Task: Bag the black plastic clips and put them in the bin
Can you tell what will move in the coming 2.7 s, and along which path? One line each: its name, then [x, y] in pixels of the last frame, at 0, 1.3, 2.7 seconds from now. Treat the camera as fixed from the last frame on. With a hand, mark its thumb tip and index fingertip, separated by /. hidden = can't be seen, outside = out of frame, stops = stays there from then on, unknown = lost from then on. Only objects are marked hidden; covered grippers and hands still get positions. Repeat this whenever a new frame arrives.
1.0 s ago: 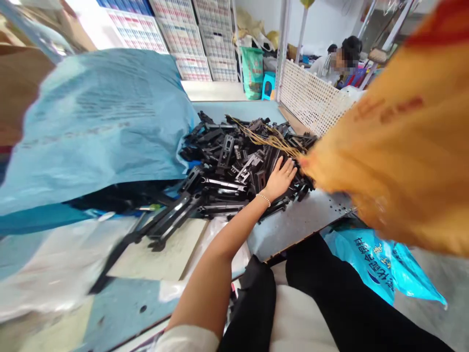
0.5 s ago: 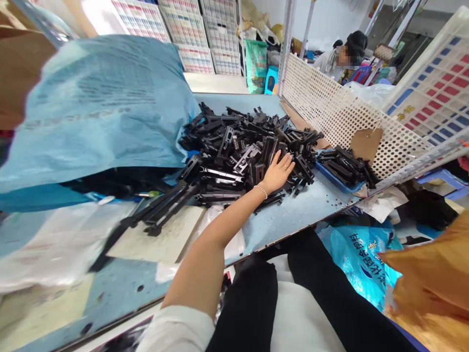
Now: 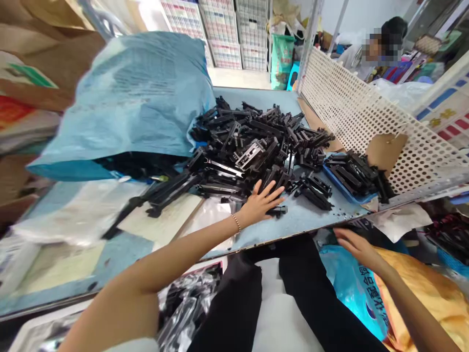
black plastic clip: hidden [298, 191] [262, 216]
left hand: [274, 214]/[287, 196] [296, 197]/[288, 177] [263, 202]/[267, 207]

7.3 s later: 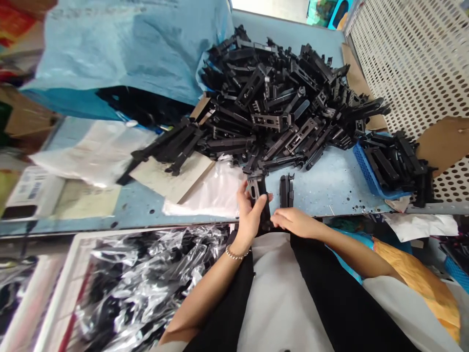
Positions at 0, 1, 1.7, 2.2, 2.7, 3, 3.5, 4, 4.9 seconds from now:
black plastic clip: [259, 200] [283, 191] stops
black plastic clip: hidden [286, 145] [258, 176] [257, 203] [266, 201] [300, 190] stops
black plastic clip: hidden hidden hidden hidden [321, 157] [338, 168] [299, 198] [264, 183] hidden
black plastic clip: hidden hidden hidden hidden hidden [322, 161] [322, 161] [322, 161] [306, 183]
right hand: [273, 212]/[277, 221] [284, 134]/[276, 137] [269, 190]/[274, 193] [307, 165]/[307, 162] [316, 165]/[324, 158] [338, 177]/[333, 175] [310, 178]/[310, 183] [271, 214]/[277, 217] [314, 186]/[302, 195]

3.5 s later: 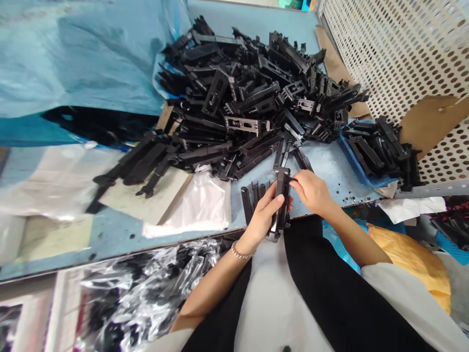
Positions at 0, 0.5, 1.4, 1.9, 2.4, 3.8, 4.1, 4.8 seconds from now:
black plastic clip: [273, 197] [273, 197] [273, 197] [273, 197] [273, 197] [306, 191] [313, 169] [313, 169]
black plastic clip: [259, 202] [259, 202] [259, 202] [259, 202] [259, 202] [291, 198] [300, 174] [296, 173]
black plastic clip: [280, 203] [244, 192] hidden hidden hidden [269, 175] stops
black plastic clip: [303, 161] [303, 161] [285, 188] [268, 197] [246, 202] [250, 210] [258, 192] [226, 238]
left hand: [283, 194]/[283, 180] [241, 183]/[249, 183] [276, 199]/[270, 177] [276, 195]/[277, 193] [245, 197]/[246, 193] [251, 200]/[249, 198] [252, 178]/[260, 182] [226, 216]/[243, 225]
right hand: [290, 180]/[292, 185] [256, 222]/[264, 223] [296, 188]/[287, 197] [281, 173]/[282, 186] [265, 210]/[265, 213] [294, 223]/[290, 204] [303, 191]/[298, 181] [261, 221]/[252, 211]

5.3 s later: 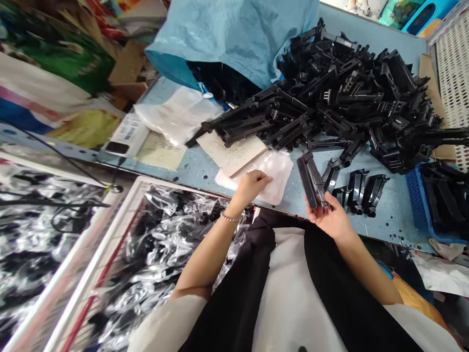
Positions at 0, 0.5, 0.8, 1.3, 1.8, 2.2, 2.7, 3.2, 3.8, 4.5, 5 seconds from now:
black plastic clip: [331, 176] [331, 176] [331, 176] [331, 176] [331, 176] [331, 176] [321, 177] [307, 169] [285, 190] [286, 186] [227, 263]
black plastic clip: [313, 182] [285, 194] [277, 195] [285, 185] [211, 231] hidden hidden hidden hidden hidden hidden
clear plastic bag: [271, 176] [271, 174] [269, 173] [281, 174] [202, 222] hidden hidden hidden hidden hidden hidden
clear plastic bag: hidden hidden hidden hidden hidden hidden [271, 175] [272, 175] [272, 174] [283, 176] [227, 263]
left hand: [270, 179]/[267, 184] [257, 178]/[257, 178] [251, 181]/[260, 171] [282, 217]/[295, 199] [230, 251]/[227, 239] [221, 241]/[222, 239] [267, 183]/[266, 187] [260, 183]/[267, 183] [259, 186]/[262, 173] [268, 213]/[285, 197] [228, 268]/[227, 268]
right hand: [322, 192]/[308, 199] [300, 199]/[287, 215] [293, 199]/[281, 216] [291, 196]/[292, 203] [228, 246]/[223, 238] [264, 228]/[255, 226] [317, 183]/[326, 172] [314, 181]/[314, 182] [304, 211]/[288, 214] [291, 202]/[291, 209] [327, 210]/[318, 205]

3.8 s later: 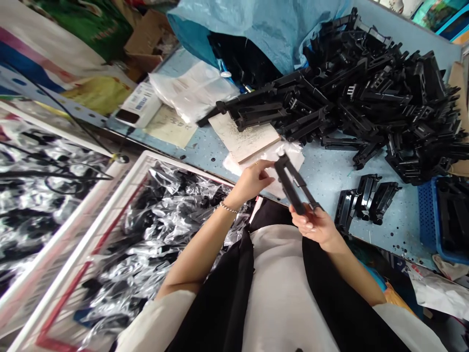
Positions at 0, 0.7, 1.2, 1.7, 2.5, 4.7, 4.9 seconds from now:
black plastic clip: [345, 210] [345, 210] [345, 210] [339, 213] [320, 177] hidden hidden
black plastic clip: [295, 185] [296, 181] [224, 250] hidden hidden hidden hidden
clear plastic bag: [282, 166] [295, 170] [225, 250] hidden hidden hidden hidden
left hand: [267, 177]/[273, 165] [275, 206]/[295, 192] [225, 256]/[225, 255] [286, 178]/[286, 178] [282, 171]/[274, 166] [244, 230]/[241, 232] [288, 195]/[277, 187]
right hand: [312, 209]/[295, 210] [299, 197]/[298, 205] [335, 212]/[325, 205] [344, 204]/[340, 193] [317, 190]/[308, 196] [290, 177]/[300, 185] [283, 174]/[297, 185]

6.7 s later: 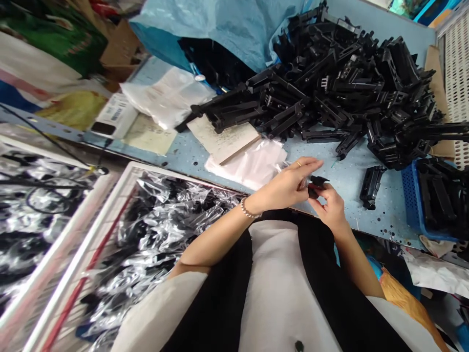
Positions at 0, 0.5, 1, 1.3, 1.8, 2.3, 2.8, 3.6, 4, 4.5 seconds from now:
black plastic clip: [372, 186] [372, 186] [372, 186] [370, 187] [325, 177] [287, 180] [280, 181] [288, 184] stops
black plastic clip: [314, 186] [205, 220] hidden hidden hidden hidden hidden hidden hidden hidden
clear plastic bag: [304, 184] [211, 221] hidden hidden hidden hidden hidden hidden hidden hidden
left hand: [306, 193]/[329, 168] [210, 229]/[211, 227] unknown
right hand: [308, 197]/[314, 193] [298, 187]/[296, 183] [334, 180]/[329, 176] [382, 180]/[369, 171] [327, 188]/[324, 190] [293, 191]/[295, 194] [285, 192]/[287, 196] [297, 194]/[295, 193] [298, 191]/[297, 187] [293, 191]/[293, 192]

